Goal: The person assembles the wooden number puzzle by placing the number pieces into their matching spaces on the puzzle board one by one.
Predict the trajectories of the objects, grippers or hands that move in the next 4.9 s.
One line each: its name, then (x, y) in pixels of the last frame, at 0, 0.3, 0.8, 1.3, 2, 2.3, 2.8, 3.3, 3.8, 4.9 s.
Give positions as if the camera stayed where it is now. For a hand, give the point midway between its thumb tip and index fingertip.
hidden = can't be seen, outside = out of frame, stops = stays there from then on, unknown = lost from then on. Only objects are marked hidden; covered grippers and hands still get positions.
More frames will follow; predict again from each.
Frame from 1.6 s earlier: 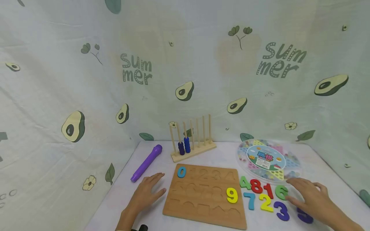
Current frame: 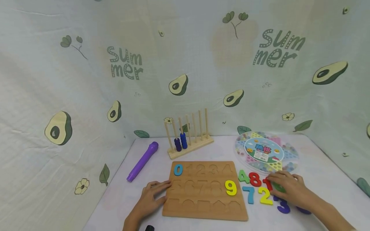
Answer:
red number 1 piece: (268, 184) (268, 184) (269, 183) (261, 180) (249, 178) (245, 178) (239, 177) (234, 176) (227, 175) (214, 173)
right hand: (271, 190) (270, 190) (270, 188) (262, 186) (249, 183) (246, 183) (240, 182) (236, 181) (228, 180) (215, 179)

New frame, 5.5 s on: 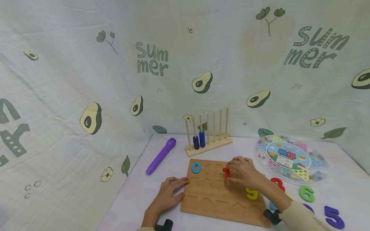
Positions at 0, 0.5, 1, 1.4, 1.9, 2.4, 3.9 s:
red number 1 piece: (227, 173) (222, 172) (218, 171) (215, 171) (211, 169) stops
right hand: (228, 178) (223, 177) (218, 176) (216, 175) (212, 173) (210, 173) (225, 181)

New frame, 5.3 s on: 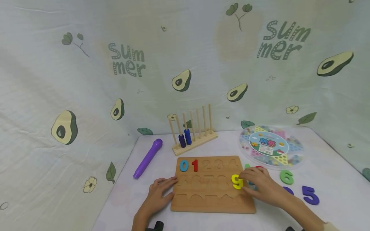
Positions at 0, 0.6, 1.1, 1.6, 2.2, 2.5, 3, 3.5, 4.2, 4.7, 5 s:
yellow number 2 piece: (270, 187) (270, 187) (270, 187) (270, 187) (270, 188) (271, 188) (271, 189) (268, 185) (261, 181) (256, 178) (253, 177)
right hand: (243, 187) (252, 190) (260, 191) (267, 192) (270, 191) (271, 193) (272, 194) (269, 192) (262, 188) (257, 184) (253, 182)

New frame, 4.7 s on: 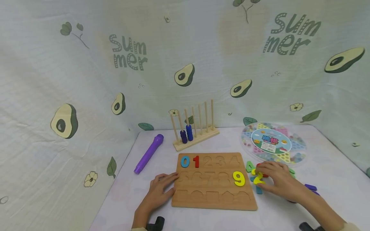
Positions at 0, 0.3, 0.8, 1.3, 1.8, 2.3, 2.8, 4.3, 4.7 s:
yellow number 2 piece: (258, 176) (255, 175) (250, 174) (244, 172) (239, 170) (234, 168) (229, 167) (219, 164) (215, 163)
right hand: (259, 182) (255, 180) (250, 178) (244, 176) (239, 175) (235, 174) (230, 173) (220, 170) (215, 168)

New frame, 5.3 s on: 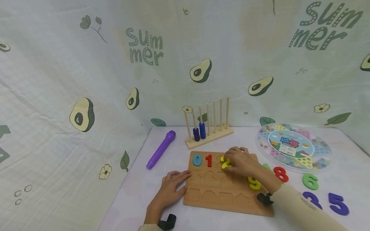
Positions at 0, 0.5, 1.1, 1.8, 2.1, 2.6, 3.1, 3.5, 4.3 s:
right hand: (226, 168) (222, 165) (223, 165) (244, 174) (255, 179) (270, 186) (283, 191) (293, 195) (310, 205)

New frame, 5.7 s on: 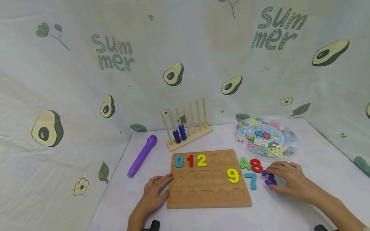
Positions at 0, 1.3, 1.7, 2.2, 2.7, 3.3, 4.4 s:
purple number 3 piece: (270, 178) (248, 168) (243, 165) (238, 163) (232, 162) (222, 158) (213, 157)
right hand: (271, 183) (249, 172) (245, 171) (241, 169) (234, 167) (224, 164) (215, 163)

